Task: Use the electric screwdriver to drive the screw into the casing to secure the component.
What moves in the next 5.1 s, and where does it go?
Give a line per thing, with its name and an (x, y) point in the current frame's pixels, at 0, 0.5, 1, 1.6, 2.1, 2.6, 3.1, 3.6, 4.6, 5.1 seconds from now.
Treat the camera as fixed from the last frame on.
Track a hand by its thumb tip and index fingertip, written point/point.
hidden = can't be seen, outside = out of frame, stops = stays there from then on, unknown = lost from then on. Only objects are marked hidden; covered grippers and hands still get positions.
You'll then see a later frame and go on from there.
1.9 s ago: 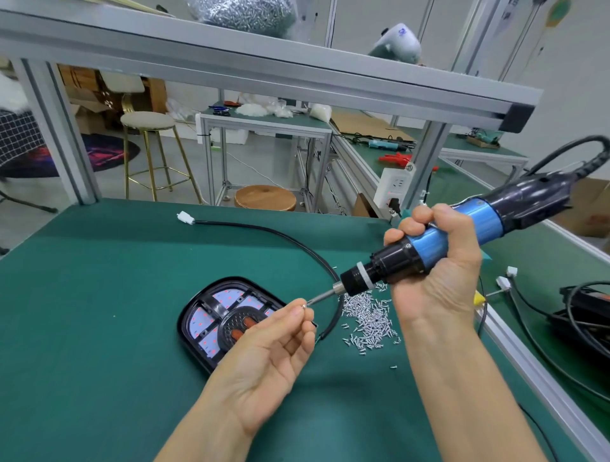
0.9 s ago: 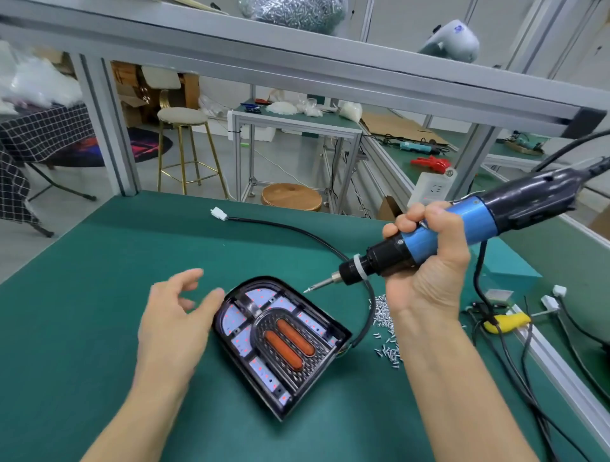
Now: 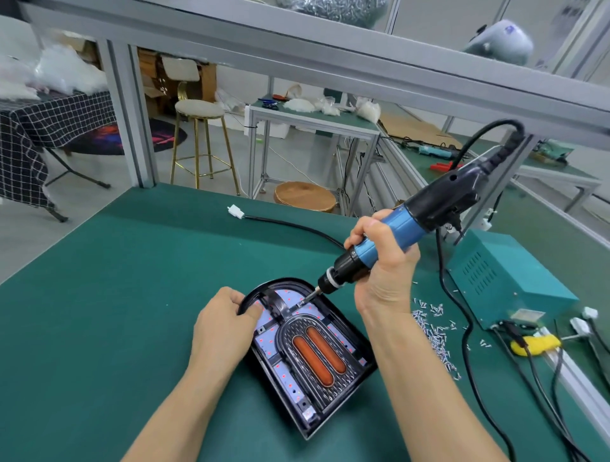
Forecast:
blue and black electric screwdriver: (393, 234) (367, 233) (369, 230) (360, 235) (420, 237) (517, 307) (569, 341) outside outside (606, 304)
black lamp casing with orange strips and cable: (310, 352) (312, 348) (313, 348) (309, 349) (309, 341) stops
small silver screw: hidden hidden hidden hidden hidden hidden hidden hidden (413, 339) (371, 348)
left hand: (257, 301)/(248, 307) (258, 304)/(249, 308) (258, 304)/(250, 307) (256, 307)/(251, 306) (253, 298)/(249, 301) (440, 307)/(439, 283) (467, 330)/(494, 336) (436, 319)/(451, 320) (407, 350)/(423, 343) (369, 365)/(379, 345)
right hand: (359, 223)/(373, 223) (326, 232)/(337, 214) (344, 212)/(353, 204) (330, 235)/(335, 218) (397, 218)/(411, 210) (486, 270)/(489, 262) (545, 305)/(517, 287) (578, 323)/(563, 301) outside (590, 260)/(602, 242)

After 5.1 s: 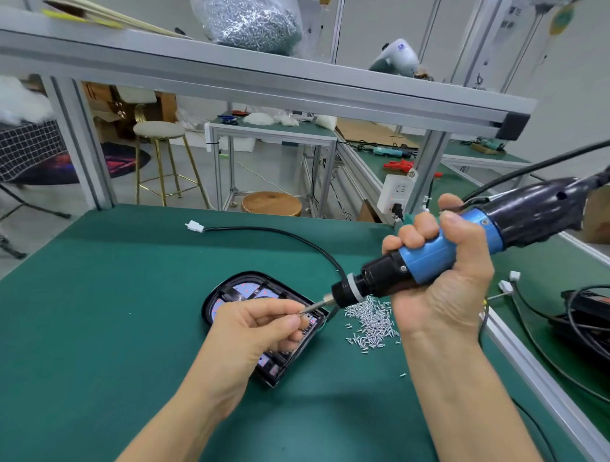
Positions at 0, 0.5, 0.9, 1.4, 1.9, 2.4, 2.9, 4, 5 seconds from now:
blue and black electric screwdriver: (450, 248) (441, 249) (414, 247) (418, 250) (383, 253) (377, 259) (491, 267) (555, 334) (490, 277)
small silver screw: (300, 313) (307, 310) (306, 296) hidden hidden hidden hidden hidden hidden
left hand: (299, 327)/(307, 311) (302, 319)/(314, 314) (298, 300)/(308, 297) (302, 296)/(311, 302) (307, 296)/(311, 302) (303, 293)/(310, 302) (324, 326)/(336, 318) (361, 331)/(366, 333) (310, 343)/(320, 332)
right hand: (436, 218)/(443, 204) (419, 225)/(429, 208) (396, 225)/(408, 214) (401, 231)/(410, 219) (357, 240)/(370, 224) (353, 246)/(364, 227) (460, 242)/(483, 226) (523, 309)/(540, 290) (471, 251)/(480, 230)

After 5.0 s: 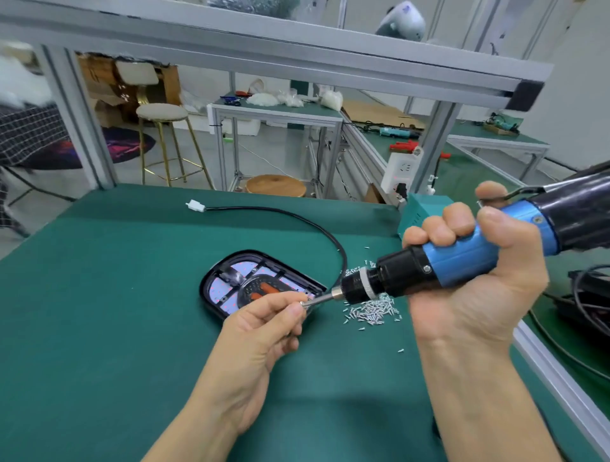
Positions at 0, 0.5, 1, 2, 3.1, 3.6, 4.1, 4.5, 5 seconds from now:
blue and black electric screwdriver: (488, 244) (433, 229) (403, 224) (268, 225) (230, 226) (300, 220) (467, 236) (538, 272) (562, 286)
black lamp casing with orange strips and cable: (263, 295) (263, 295) (263, 295) (270, 303) (274, 305) (276, 304) (262, 300) stops
small silver screw: (303, 305) (269, 302) (259, 300) (197, 299) hidden hidden hidden hidden hidden
left hand: (304, 313)/(314, 303) (271, 311)/(282, 300) (261, 308)/(270, 301) (207, 288)/(204, 281) (209, 286)/(210, 292) (206, 287)/(208, 299) (304, 260)/(310, 266) (338, 313)/(347, 321) (373, 320)/(374, 327)
right hand: (470, 218)/(479, 195) (416, 207)/(422, 182) (385, 206)/(389, 180) (241, 216)/(252, 196) (205, 231)/(204, 213) (279, 208)/(289, 181) (451, 216)/(462, 202) (517, 247)/(532, 234) (536, 259)/(556, 243)

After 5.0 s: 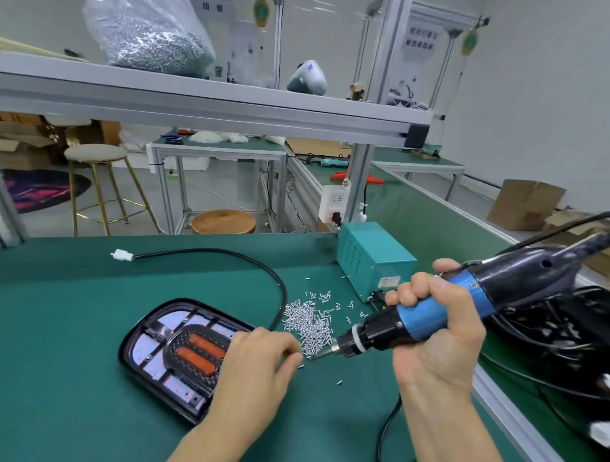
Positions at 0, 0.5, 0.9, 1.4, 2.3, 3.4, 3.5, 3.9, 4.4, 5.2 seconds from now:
blue and black electric screwdriver: (444, 305) (391, 300) (315, 293) (299, 288) (298, 290) (277, 314) (267, 318) (239, 331) (361, 347) (451, 359)
small silver screw: hidden (252, 372) (191, 384) (166, 384) (187, 376) hidden hidden hidden hidden hidden
left hand: (304, 357)/(304, 365) (255, 380)/(257, 381) (188, 393)/(195, 391) (163, 393)/(175, 377) (191, 382)/(195, 371) (183, 385)/(184, 399) (183, 385)/(183, 399) (183, 387)/(181, 404) (196, 367)/(188, 393) (287, 349)/(291, 353)
right hand: (423, 283)/(436, 266) (369, 280)/(381, 260) (295, 276)/(302, 258) (281, 270)/(286, 255) (276, 274)/(282, 253) (255, 302)/(265, 281) (243, 308)/(252, 286) (211, 321)/(221, 294) (334, 322)/(361, 298) (431, 338)/(450, 321)

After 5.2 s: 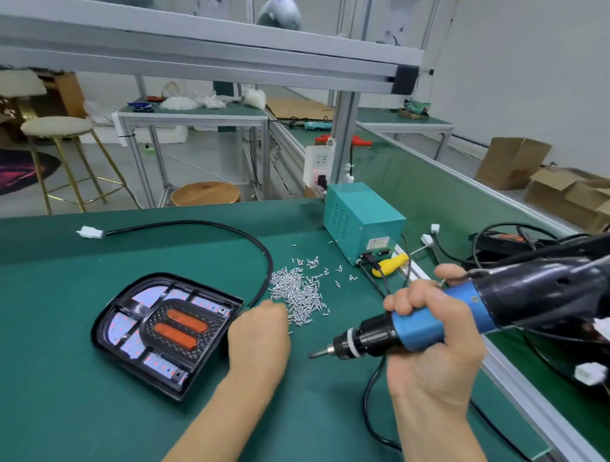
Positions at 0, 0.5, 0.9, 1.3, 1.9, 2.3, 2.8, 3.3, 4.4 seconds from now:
blue and black electric screwdriver: (443, 315) (439, 308) (458, 299) (431, 280) (387, 267) (372, 258) (345, 247) (325, 248) (302, 212)
small silver screw: hidden hidden hidden (242, 343) (217, 350) (220, 335) (216, 328) (213, 333) (215, 300)
left hand: (275, 317)/(278, 321) (295, 317)/(294, 319) (293, 336)/(298, 336) (240, 363)/(247, 338) (224, 369)/(226, 341) (224, 344)/(227, 331) (218, 336)/(225, 326) (216, 341)/(222, 335) (213, 305)/(221, 308)
right hand: (422, 295)/(443, 275) (415, 286)/(433, 272) (436, 277)/(451, 256) (414, 255)/(422, 236) (368, 245)/(372, 220) (355, 239)/(359, 216) (320, 227)/(330, 206) (295, 229)/(310, 205) (269, 190)/(287, 177)

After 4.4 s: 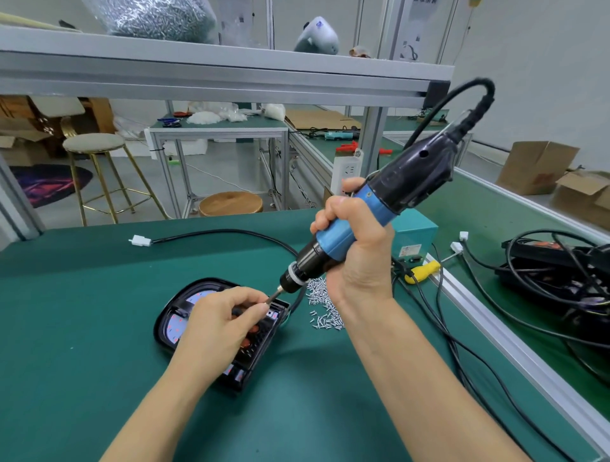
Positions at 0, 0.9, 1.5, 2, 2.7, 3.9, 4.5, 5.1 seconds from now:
blue and black electric screwdriver: (356, 222) (337, 234) (318, 243) (318, 244) (317, 241) (358, 228) (425, 246) (424, 279)
left hand: (264, 308)/(273, 310) (257, 300)/(265, 307) (270, 297)/(276, 297) (270, 292)/(275, 294) (272, 295)/(279, 293) (272, 294)/(277, 295) (305, 329)/(315, 331) (307, 326)/(313, 319)
right hand: (326, 202)/(342, 191) (310, 219)/(323, 205) (291, 233)/(299, 217) (293, 236)/(302, 221) (291, 230)/(300, 220) (327, 210)/(341, 200) (392, 231)/(406, 220) (386, 259)/(405, 273)

